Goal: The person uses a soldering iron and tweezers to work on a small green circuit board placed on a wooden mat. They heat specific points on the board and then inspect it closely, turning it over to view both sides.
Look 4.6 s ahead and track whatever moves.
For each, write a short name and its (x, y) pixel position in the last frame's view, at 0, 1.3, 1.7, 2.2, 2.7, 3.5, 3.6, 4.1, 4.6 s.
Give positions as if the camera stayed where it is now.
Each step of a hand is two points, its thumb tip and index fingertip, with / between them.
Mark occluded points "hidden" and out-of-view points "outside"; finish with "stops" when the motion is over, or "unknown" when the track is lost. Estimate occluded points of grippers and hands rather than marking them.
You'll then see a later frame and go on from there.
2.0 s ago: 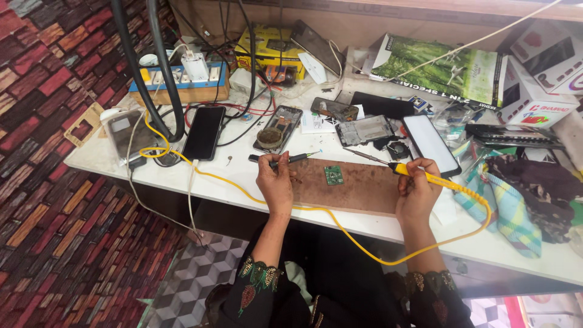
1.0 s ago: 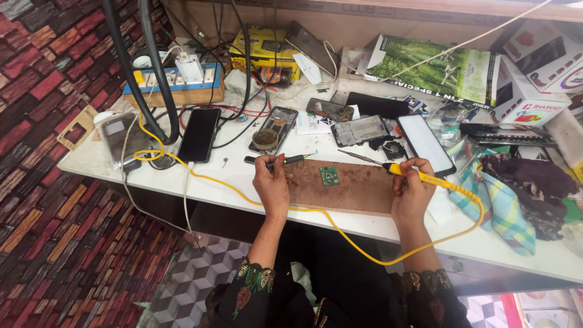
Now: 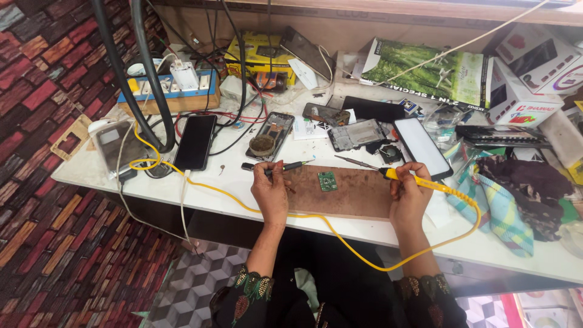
right hand: (403, 170)/(405, 171) (404, 167)/(397, 165) (404, 166)/(395, 167) (395, 172)/(395, 163) (410, 164)/(400, 161) (403, 167)/(392, 164) (402, 167)/(391, 163) (404, 169)/(394, 165) (405, 172)/(399, 170)

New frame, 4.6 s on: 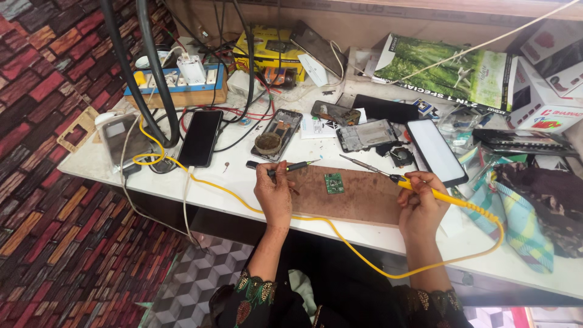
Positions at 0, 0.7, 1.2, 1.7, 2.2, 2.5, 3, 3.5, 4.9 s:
right hand: (417, 181)/(411, 178) (417, 182)/(412, 183) (416, 182)/(411, 180) (420, 180)/(416, 180) (402, 182)/(400, 181) (400, 179)/(397, 179) stops

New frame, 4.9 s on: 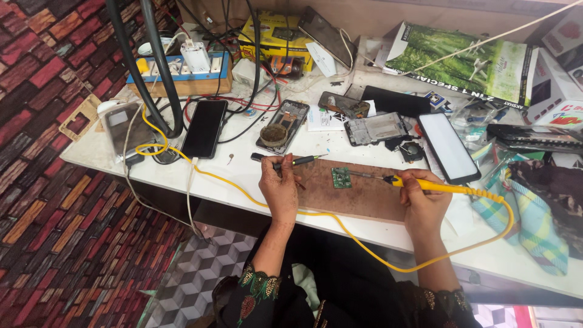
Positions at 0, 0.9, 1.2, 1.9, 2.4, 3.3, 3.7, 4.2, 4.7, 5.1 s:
yellow soldering iron: (414, 184) (424, 187) (424, 186) (425, 185) (426, 183) (425, 184) (424, 185) (419, 185) stops
black and green precision screwdriver: (297, 161) (297, 165) (297, 165) (294, 159) (310, 172) (314, 180) stops
left hand: (291, 155)/(288, 165) (291, 158)/(288, 167) (291, 160)/(288, 168) (290, 159)/(289, 161) (310, 194)/(308, 174) (348, 219)/(334, 196) (455, 308)/(457, 276) (448, 303)/(449, 276) stops
right hand: (406, 176)/(403, 175) (428, 179)/(423, 179) (427, 179)/(424, 179) (429, 176)/(424, 177) (430, 175)/(426, 175) (428, 175)/(424, 176) (427, 176)/(423, 177) (421, 177)/(417, 177) stops

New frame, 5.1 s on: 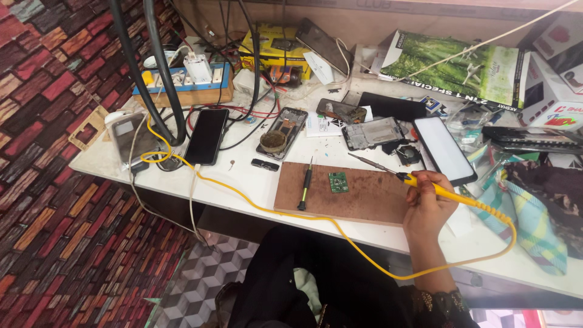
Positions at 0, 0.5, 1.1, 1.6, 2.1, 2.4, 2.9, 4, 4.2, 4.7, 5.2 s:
yellow soldering iron: (423, 185) (423, 185) (424, 183) (421, 170) (376, 182) (391, 171) (390, 166) (380, 156) (379, 158) (374, 170) (358, 193)
left hand: (454, 317)/(455, 293) (455, 319)/(453, 298) (456, 319)/(455, 304) (295, 203)/(293, 198) (147, 101)/(148, 93) (73, 32)/(102, 37) (118, 14)/(141, 37) (76, 47)/(66, 41) (103, 116)/(92, 116) (304, 231)/(302, 220) (332, 250)/(328, 231)
right hand: (424, 176)/(419, 176) (424, 176)/(420, 177) (425, 174)/(421, 174) (427, 161)/(424, 161) (387, 164)/(384, 166) (386, 165)/(384, 166) (391, 158)/(387, 164) (380, 153)/(376, 154) (377, 155)/(374, 154) (369, 171)/(382, 166) (347, 194)/(357, 189)

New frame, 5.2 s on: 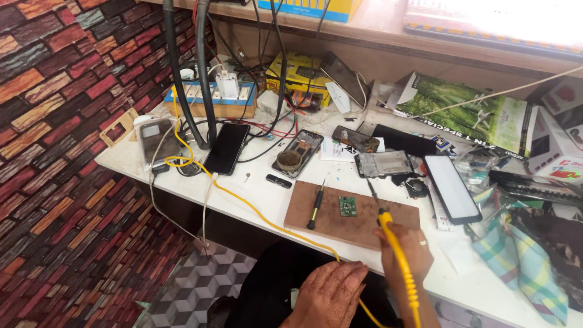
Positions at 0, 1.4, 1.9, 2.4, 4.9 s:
yellow soldering iron: (389, 231) (260, 200) (253, 189) (239, 150) hidden
left hand: (362, 290)/(361, 270) (246, 225)/(253, 203) (245, 213)/(250, 193) (221, 174)/(226, 161) outside
right hand: (377, 231)/(389, 228) (382, 4)/outside unknown

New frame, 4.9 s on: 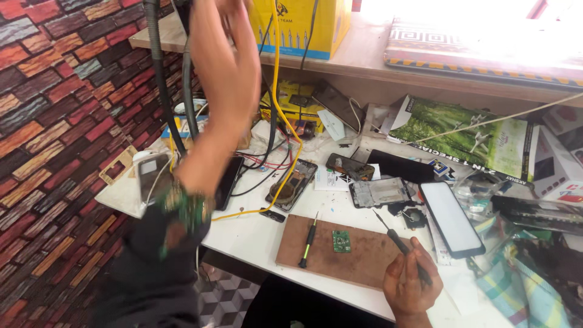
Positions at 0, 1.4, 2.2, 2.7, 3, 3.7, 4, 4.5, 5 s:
dark gray screwdriver: (398, 241) (377, 257) (334, 266) (310, 224) (301, 173) (316, 115) (341, 58) (348, 55) (348, 55)
left hand: (240, 1)/(239, 11) (236, 209)/(235, 196) (326, 277)/(331, 269) (310, 240)/(308, 221) (294, 196)/(295, 177) (306, 138)/(308, 117) (323, 80)/(331, 66) (346, 71)/(350, 55) (334, 76)/(335, 56)
right hand: (404, 255)/(412, 250) (388, 268)/(389, 264) (332, 292)/(335, 300) (349, 285)/(346, 296) (355, 281)/(352, 289) (356, 273)/(357, 278) (361, 268)/(362, 274) (366, 263)/(367, 270) (364, 263)/(364, 270)

